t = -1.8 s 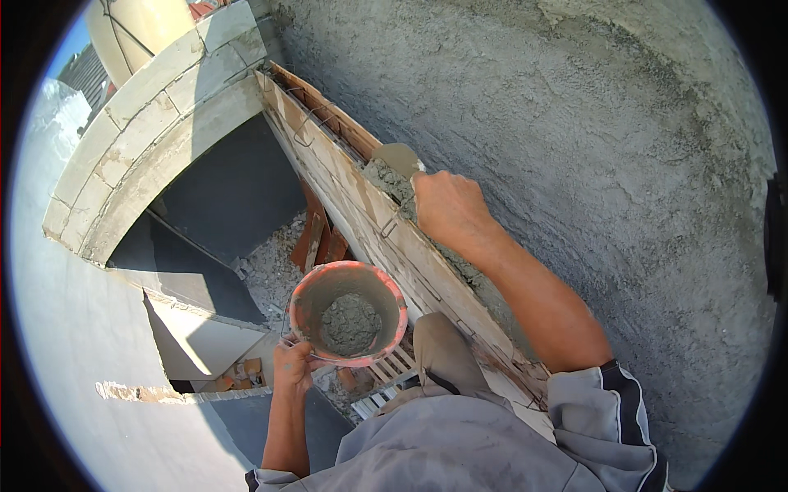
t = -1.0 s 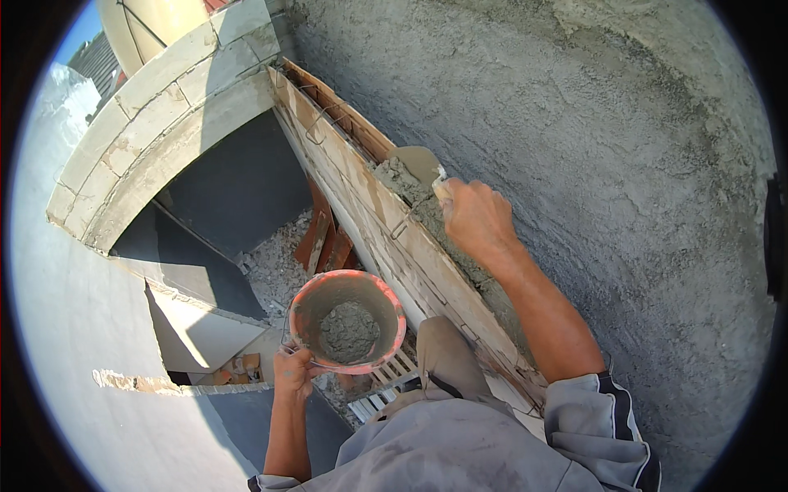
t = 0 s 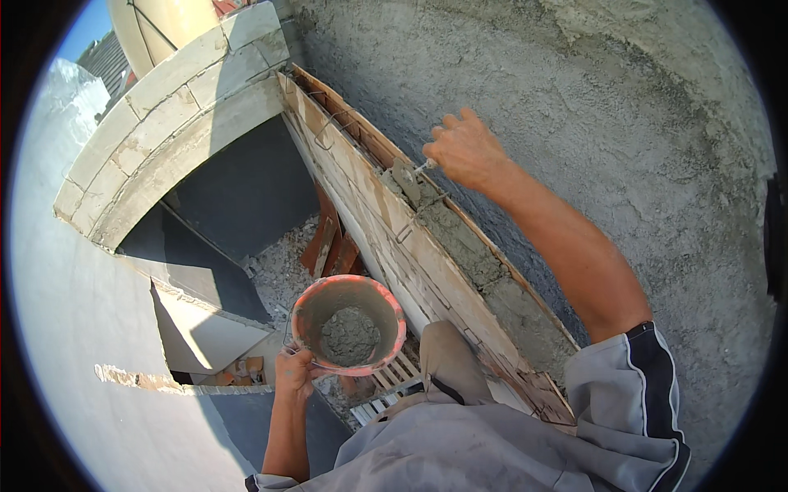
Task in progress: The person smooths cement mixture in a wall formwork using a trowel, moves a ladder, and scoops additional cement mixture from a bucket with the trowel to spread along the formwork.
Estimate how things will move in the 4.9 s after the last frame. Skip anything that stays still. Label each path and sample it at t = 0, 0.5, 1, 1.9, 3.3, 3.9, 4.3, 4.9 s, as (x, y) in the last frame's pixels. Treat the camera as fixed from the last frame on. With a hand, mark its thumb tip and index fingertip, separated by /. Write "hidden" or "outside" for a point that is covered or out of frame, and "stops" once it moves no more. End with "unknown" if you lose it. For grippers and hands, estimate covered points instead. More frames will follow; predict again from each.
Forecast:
orange cement bucket: (348, 325) (340, 324) (338, 335) (329, 289) (336, 288) (340, 276) (356, 284) (364, 294)
wooden-handled trowel: (414, 173) (418, 169) (379, 281) (341, 321) (342, 284) (350, 311) (388, 304) (547, 262)
left hand: (311, 355)/(313, 342) (305, 355)/(306, 342) (301, 333)/(296, 330) (286, 266)/(274, 282) (297, 276)/(291, 275) (295, 272)/(280, 274) (300, 274)/(286, 283) (311, 285)/(298, 293)
right hand: (442, 155)/(442, 156) (452, 146)/(456, 149) (465, 293)/(455, 280) (382, 343)/(374, 337) (391, 317)/(378, 292) (404, 331)/(387, 320) (444, 343)/(424, 326) (556, 350)/(571, 309)

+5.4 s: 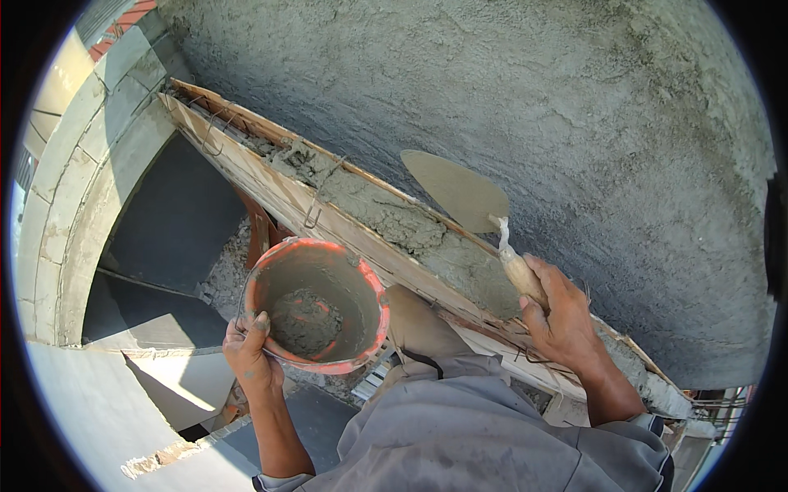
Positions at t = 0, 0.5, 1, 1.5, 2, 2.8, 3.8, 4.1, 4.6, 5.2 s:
orange cement bucket: (316, 305) (324, 306) (328, 304) (328, 305) (334, 303) (332, 305) (341, 305) stops
wooden-handled trowel: (488, 213) (476, 276) (473, 241) (461, 172) (411, 181) (446, 177) (542, 221) (536, 195) (434, 226) (557, 322)
left hand: (261, 314)/(250, 322) (271, 316)/(261, 322) (273, 313)/(264, 319) (273, 313)/(265, 318) (280, 312)/(271, 316) (278, 313)/(269, 318) (275, 309)/(272, 308) (279, 306)/(276, 306) (290, 311)/(282, 312) (284, 298)/(278, 299)
right hand: (529, 299)/(533, 258) (523, 316)/(520, 285) (513, 313)/(502, 274) (488, 197)/(483, 186) (444, 195)/(440, 179) (472, 196)/(470, 186) (578, 259)/(577, 236) (580, 256)/(577, 227) (481, 269)/(469, 233) (611, 359)/(601, 331)

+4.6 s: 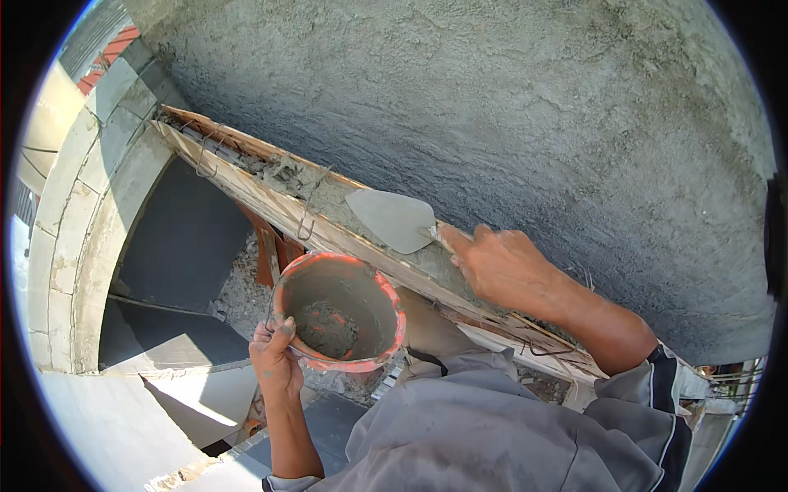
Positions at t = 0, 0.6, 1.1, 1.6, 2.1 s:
orange cement bucket: (339, 311) (342, 309) (338, 308) (334, 301) (335, 295)
wooden-handled trowel: (417, 228) (554, 312) (631, 336) (647, 244) (457, 264)
left hand: (288, 323)/(281, 325) (282, 311)/(277, 313) (274, 307)/(274, 309) (268, 303)/(273, 304) (277, 301)/(274, 299)
right hand: (469, 265)/(454, 231) (613, 346)/(602, 317) (683, 368)/(671, 346) (680, 314)/(690, 289) (499, 339)/(499, 307)

